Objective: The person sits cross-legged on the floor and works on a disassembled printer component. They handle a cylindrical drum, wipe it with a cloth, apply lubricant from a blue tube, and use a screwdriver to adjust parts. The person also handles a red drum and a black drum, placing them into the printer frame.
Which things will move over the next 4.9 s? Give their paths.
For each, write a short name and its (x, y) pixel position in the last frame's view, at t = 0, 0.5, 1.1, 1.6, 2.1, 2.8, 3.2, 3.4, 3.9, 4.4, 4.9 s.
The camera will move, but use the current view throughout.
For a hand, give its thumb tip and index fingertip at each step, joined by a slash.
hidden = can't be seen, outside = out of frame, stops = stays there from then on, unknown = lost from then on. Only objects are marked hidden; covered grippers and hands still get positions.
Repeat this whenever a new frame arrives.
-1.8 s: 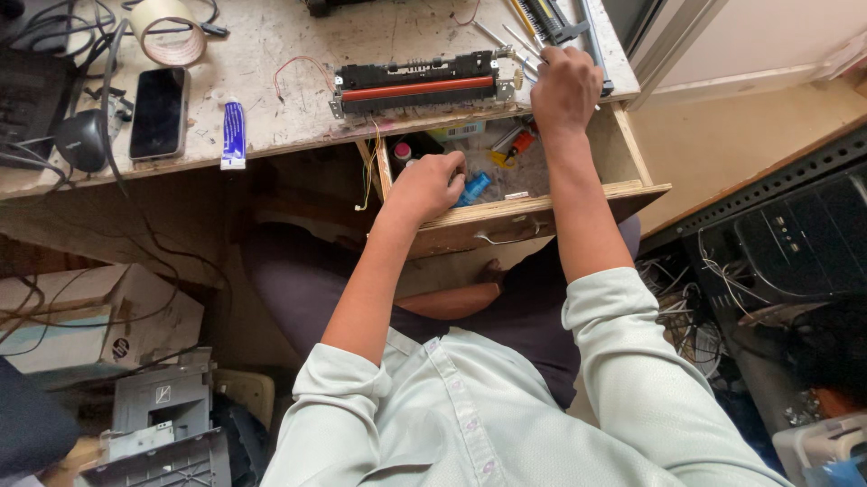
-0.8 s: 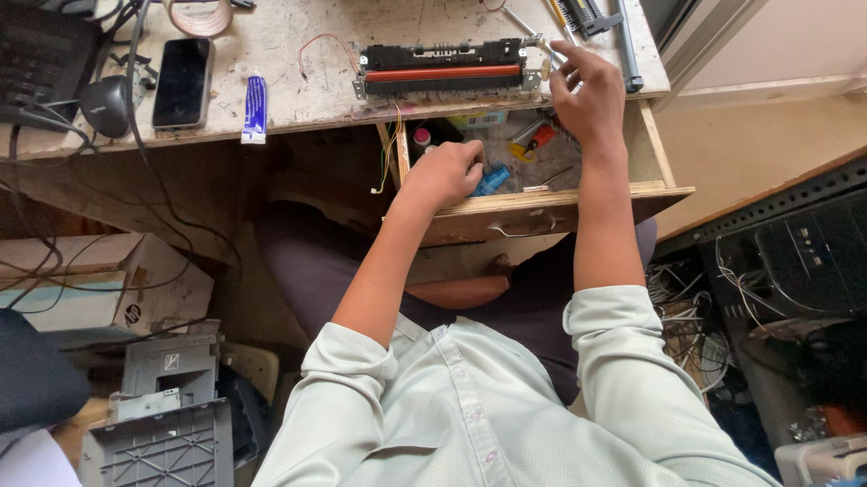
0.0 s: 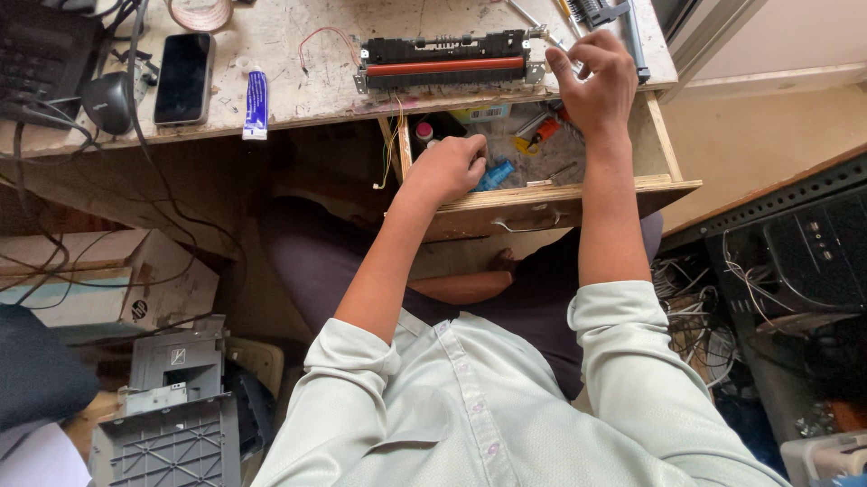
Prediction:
left hand: (482, 160)/(476, 157) (482, 160)/(476, 156) (482, 161)/(476, 157) (486, 153)/(484, 146) (495, 325)/(517, 291) (483, 336)/(493, 293) (480, 311)/(514, 279) (491, 325)/(507, 280) (481, 315)/(507, 281) (439, 137)/(443, 117) (395, 85)/(356, 38)
right hand: (544, 54)/(565, 65) (547, 50)/(565, 71) (549, 48)/(561, 51) (554, 46)/(570, 64) (594, 20)/(596, 23) (617, 2)/outside (596, 27)/(614, 9) (594, 29)/(616, 5) (594, 32)/(616, 6) (567, 44)/(566, 51) (558, 52)/(570, 66)

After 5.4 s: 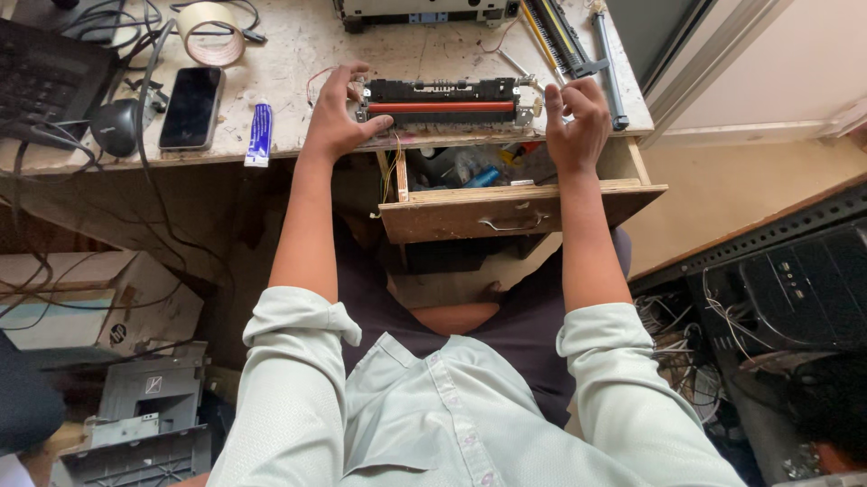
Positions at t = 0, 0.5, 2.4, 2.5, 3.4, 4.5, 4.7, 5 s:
gray roller with wires: (610, 68) (610, 68) hidden hidden (633, 31) (429, 41) (419, 92) (433, 32)
left hand: (391, 121)/(367, 68) (390, 127)/(370, 76) (358, 101)/(348, 85) (351, 109)/(343, 94) (356, 115)/(350, 89) (335, 91)/(346, 86) stops

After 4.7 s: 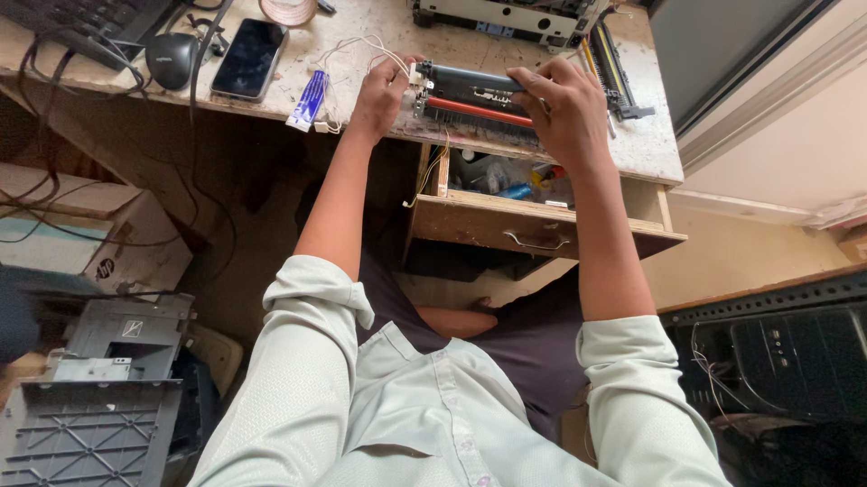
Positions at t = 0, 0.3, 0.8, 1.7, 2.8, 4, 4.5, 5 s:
gray roller with wires: (504, 84) (530, 30) (711, 22) (576, 77) (505, 114) (501, 119) (501, 119) (513, 119)
left hand: (408, 64)/(422, 64) (412, 68)/(423, 69) (416, 73)/(423, 72) (411, 63)/(433, 70) (410, 77)/(401, 95) (415, 86)/(409, 90) (415, 85)/(412, 81) (512, 143)/(519, 98)
right hand: (512, 93)/(512, 74) (546, 61)/(544, 57) outside (519, 80)/(555, 79) (476, 111)/(485, 97) (535, 105)/(541, 93) (587, 147)/(588, 125) (582, 157)/(607, 140)

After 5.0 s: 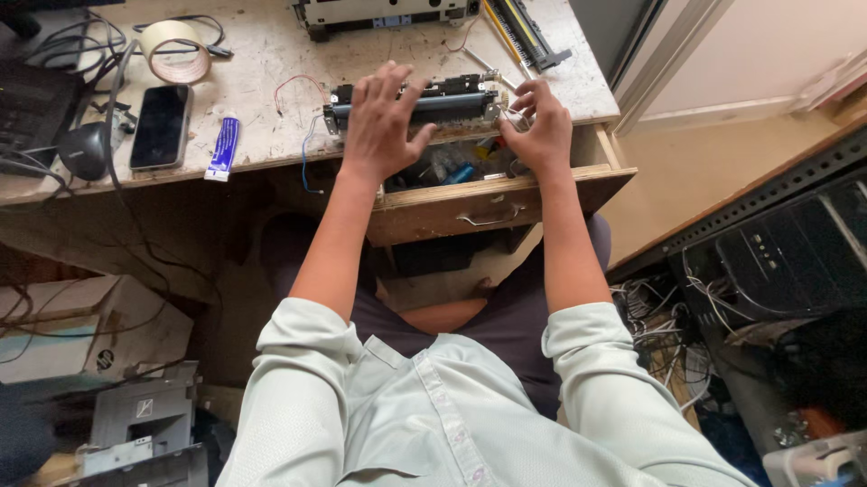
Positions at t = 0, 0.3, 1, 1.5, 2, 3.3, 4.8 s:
left hand: (430, 128)/(419, 84) (446, 127)/(439, 76) stops
right hand: (502, 122)/(519, 99) (506, 116)/(514, 105) (510, 84)/(508, 79) (569, 111)/(570, 110) (541, 57)/(534, 65) (588, 107)/(583, 113) unknown

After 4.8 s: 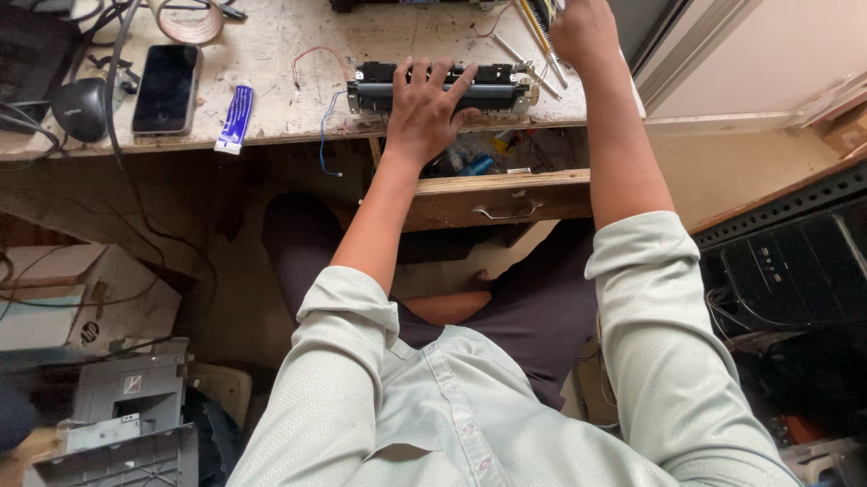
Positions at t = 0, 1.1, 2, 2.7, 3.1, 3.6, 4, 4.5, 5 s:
gray roller with wires: (440, 91) (448, 91) (454, 101) (439, 114) (436, 117) (452, 96) stops
blue lubricant tube: (236, 119) (236, 119) (236, 119) (236, 119) (236, 119) (249, 118) (259, 118) (359, 112) (491, 105)
wooden drawer: (504, 180) (504, 180) (504, 180) (504, 180) (504, 180) (504, 180) (533, 189) (528, 202) (521, 196)
left hand: (476, 113)/(473, 65) (476, 114)/(473, 67) (479, 115)/(476, 69) (481, 110)/(475, 69) (476, 106)/(469, 71) (246, 88)/(242, 43) (240, 94)/(245, 70) (278, 87)/(267, 73) (490, 86)/(484, 62)

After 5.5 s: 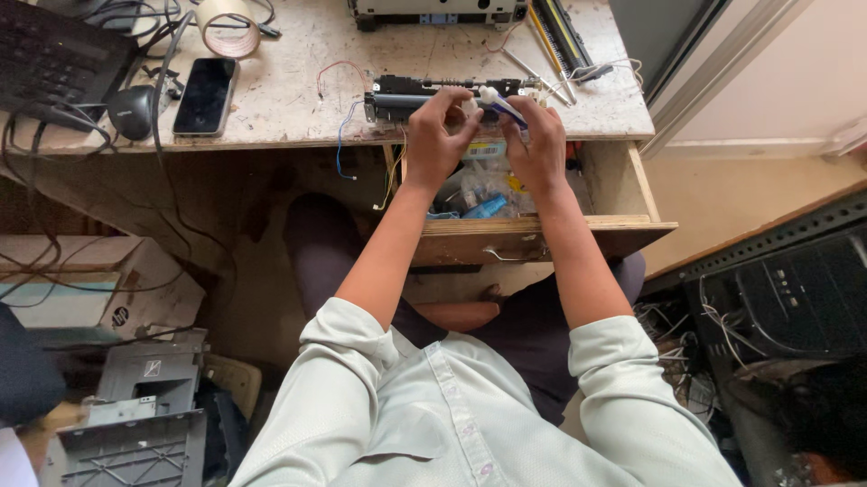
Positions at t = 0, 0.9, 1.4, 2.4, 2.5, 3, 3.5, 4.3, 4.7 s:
blue lubricant tube: (504, 110) (496, 119) (497, 119) (482, 162) (480, 179) (474, 177) (470, 166) hidden hidden
wooden drawer: (528, 211) (528, 211) (528, 211) (528, 211) (528, 211) (528, 211) (528, 211) (517, 213) (516, 184)
left hand: (479, 110)/(469, 95) (475, 116)/(480, 94) (469, 115)/(481, 95) (449, 120)/(462, 98) (441, 117)/(450, 94) (437, 104)/(439, 92) (437, 101)/(442, 96) (450, 104)/(451, 100) (285, 58)/(292, 55)
right hand: (504, 117)/(507, 105) (505, 126)/(502, 112) (503, 128)/(508, 116) (487, 168)/(489, 166) (486, 180)/(495, 184) (483, 192)/(486, 160) (493, 177)/(488, 173) (480, 168)/(492, 158) (475, 119)/(519, 84)

